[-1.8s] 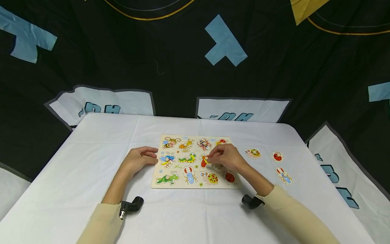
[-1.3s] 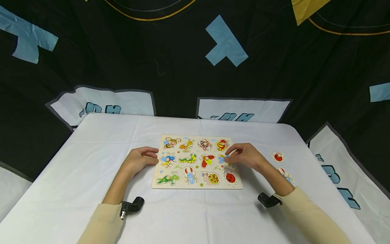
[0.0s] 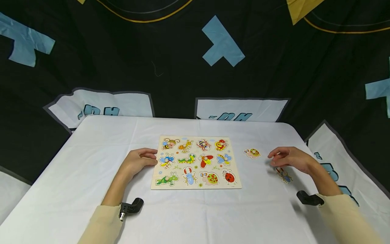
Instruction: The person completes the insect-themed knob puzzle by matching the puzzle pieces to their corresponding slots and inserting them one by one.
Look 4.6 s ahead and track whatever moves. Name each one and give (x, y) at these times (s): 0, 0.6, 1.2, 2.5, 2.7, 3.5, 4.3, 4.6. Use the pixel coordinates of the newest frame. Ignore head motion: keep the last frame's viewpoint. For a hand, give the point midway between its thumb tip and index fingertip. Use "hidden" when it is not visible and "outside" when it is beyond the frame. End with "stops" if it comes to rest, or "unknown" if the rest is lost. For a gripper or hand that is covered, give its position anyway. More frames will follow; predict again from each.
blue stag beetle puzzle piece: (284, 176) (284, 176) (283, 175) (282, 175) (281, 174) (264, 167) (239, 163) (230, 166)
right hand: (264, 160) (274, 168) (276, 174) (276, 174) (275, 173) (257, 165) (232, 162) (223, 163)

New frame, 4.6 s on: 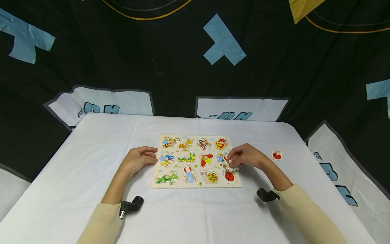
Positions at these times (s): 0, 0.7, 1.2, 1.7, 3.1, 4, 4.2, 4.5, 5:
blue stag beetle puzzle piece: (230, 165) (209, 170) (194, 174) (190, 175) stops
right hand: (223, 162) (202, 168) (190, 173) (183, 175) (183, 176) (183, 175) (183, 175) (183, 174) (198, 157)

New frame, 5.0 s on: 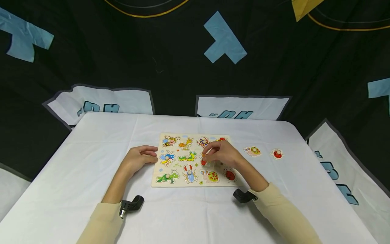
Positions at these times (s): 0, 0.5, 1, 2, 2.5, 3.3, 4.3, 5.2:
yellow snail puzzle piece: (253, 151) hidden hidden (252, 151) (252, 151) (252, 151) (251, 151) (237, 155)
right hand: (198, 156) (216, 148) (231, 144) (248, 148) (247, 149) (248, 149) (248, 149) (234, 153)

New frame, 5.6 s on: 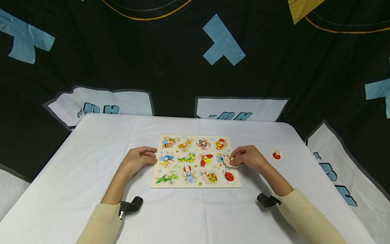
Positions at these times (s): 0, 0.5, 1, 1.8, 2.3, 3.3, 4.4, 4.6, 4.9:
yellow snail puzzle piece: (230, 161) (219, 169) (211, 175) stops
right hand: (225, 159) (216, 168) (209, 174) (204, 177) (204, 177) (204, 177) (218, 162) (226, 158) (235, 153)

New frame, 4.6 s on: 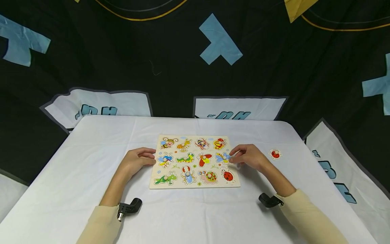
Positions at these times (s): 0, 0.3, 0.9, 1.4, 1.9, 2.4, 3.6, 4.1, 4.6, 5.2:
red ladybug puzzle piece: (275, 154) (275, 154) (275, 154) (275, 154) (275, 155) (275, 154) (275, 155) (273, 155) (262, 156) (248, 158)
right hand: (225, 157) (234, 153) (256, 147) (267, 148) (270, 152) (268, 152) (270, 152) (269, 152) (256, 153) (242, 156)

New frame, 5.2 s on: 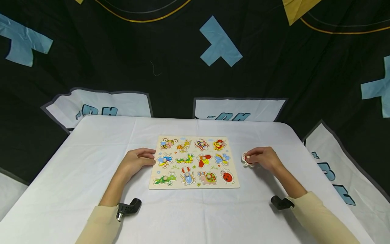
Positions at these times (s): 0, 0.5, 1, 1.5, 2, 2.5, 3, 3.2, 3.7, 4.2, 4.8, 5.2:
red ladybug puzzle piece: (247, 159) (237, 165) (230, 171) (227, 176) stops
right hand: (241, 157) (231, 163) (223, 170) (221, 174) stops

